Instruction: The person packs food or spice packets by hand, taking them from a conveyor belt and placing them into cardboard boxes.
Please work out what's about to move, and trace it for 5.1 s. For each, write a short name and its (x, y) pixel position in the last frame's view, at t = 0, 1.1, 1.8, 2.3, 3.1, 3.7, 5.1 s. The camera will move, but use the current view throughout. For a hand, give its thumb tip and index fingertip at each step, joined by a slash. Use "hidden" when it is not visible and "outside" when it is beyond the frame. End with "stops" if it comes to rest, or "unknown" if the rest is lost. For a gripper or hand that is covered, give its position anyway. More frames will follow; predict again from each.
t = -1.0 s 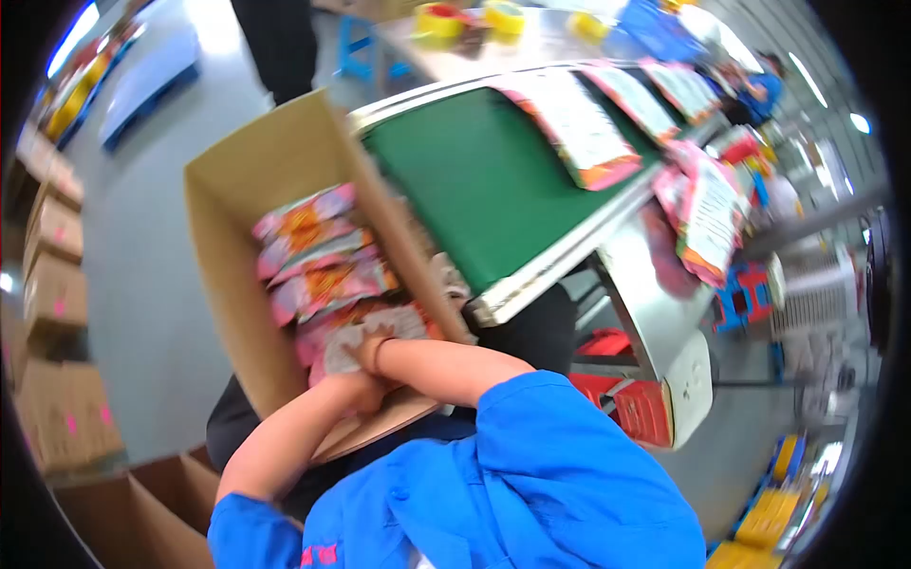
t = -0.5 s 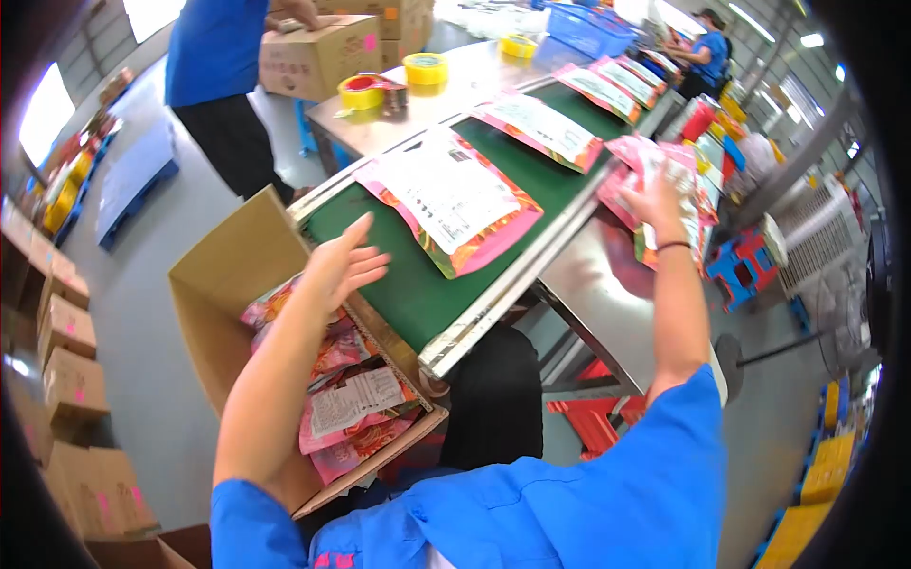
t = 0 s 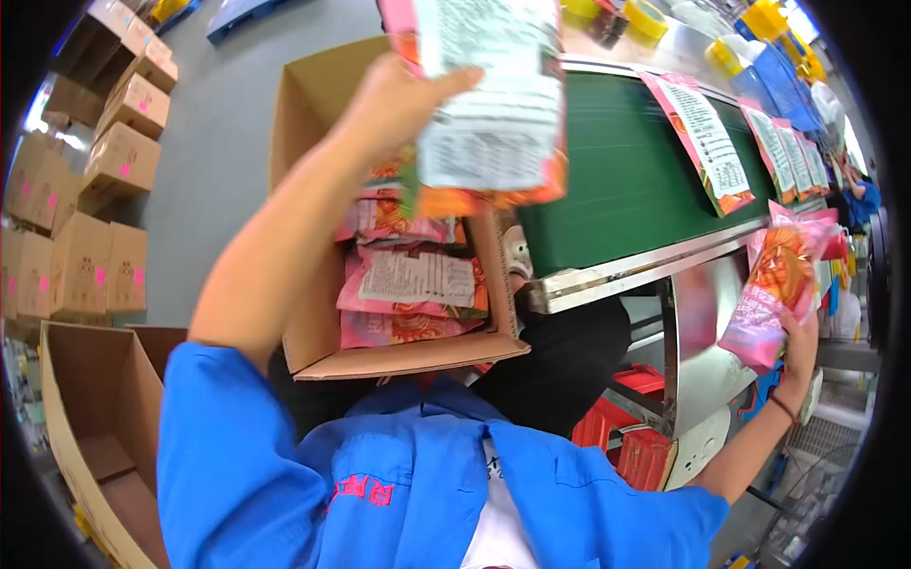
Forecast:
pink food packet: (484, 100) (425, 233) hidden hidden hidden hidden hidden
pink food packet: (776, 284) (407, 290) hidden hidden hidden hidden hidden
pink food packet: (700, 142) (586, 143) (441, 130) (398, 226) (404, 172) hidden hidden
pink food packet: (770, 149) (770, 149) (699, 141) outside (372, 88) (438, 168) hidden
pink food packet: (793, 156) (793, 156) (793, 156) (793, 156) (793, 156) (793, 156) (626, 30)
pink food packet: (809, 162) (809, 162) (809, 162) (809, 162) (809, 162) (809, 162) (750, 137)
left hand: (481, 79)/(475, 77) (443, 146)/(451, 150) (438, 132)/(435, 110) (394, 239)/(402, 235) (377, 167)/(379, 167) (427, 239)/(429, 213) (565, 42)/(531, 21)
right hand: (784, 313)/(798, 277) (605, 105)/(646, 66) (698, 153)/(706, 117) (452, 16)/outside (409, 116)/(396, 93) (425, 214)/(427, 193) (749, 148)/(747, 107)

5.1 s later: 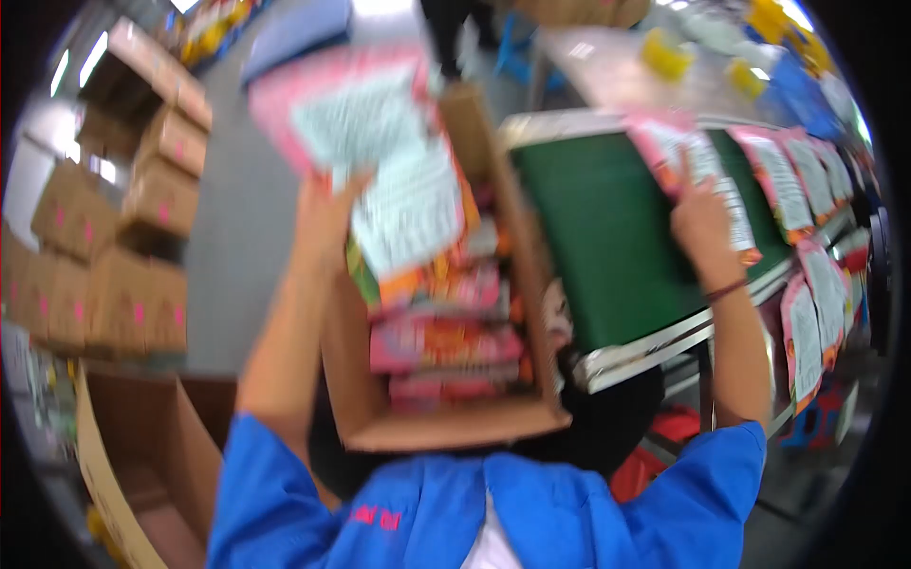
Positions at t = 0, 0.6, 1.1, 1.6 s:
pink food packet: (377, 178) (419, 226) (423, 231) (448, 250)
pink food packet: (697, 185) (357, 136) (422, 184) (422, 184)
pink food packet: (776, 182) (776, 182) (776, 182) (712, 199)
left hand: (380, 178)/(362, 157) (414, 229)/(420, 229) (407, 247)/(411, 218) (596, 180)/(558, 149)
right hand: (694, 202)/(689, 148) (401, 130)/(365, 118) (454, 113)/(441, 80) (687, 238)/(732, 198)

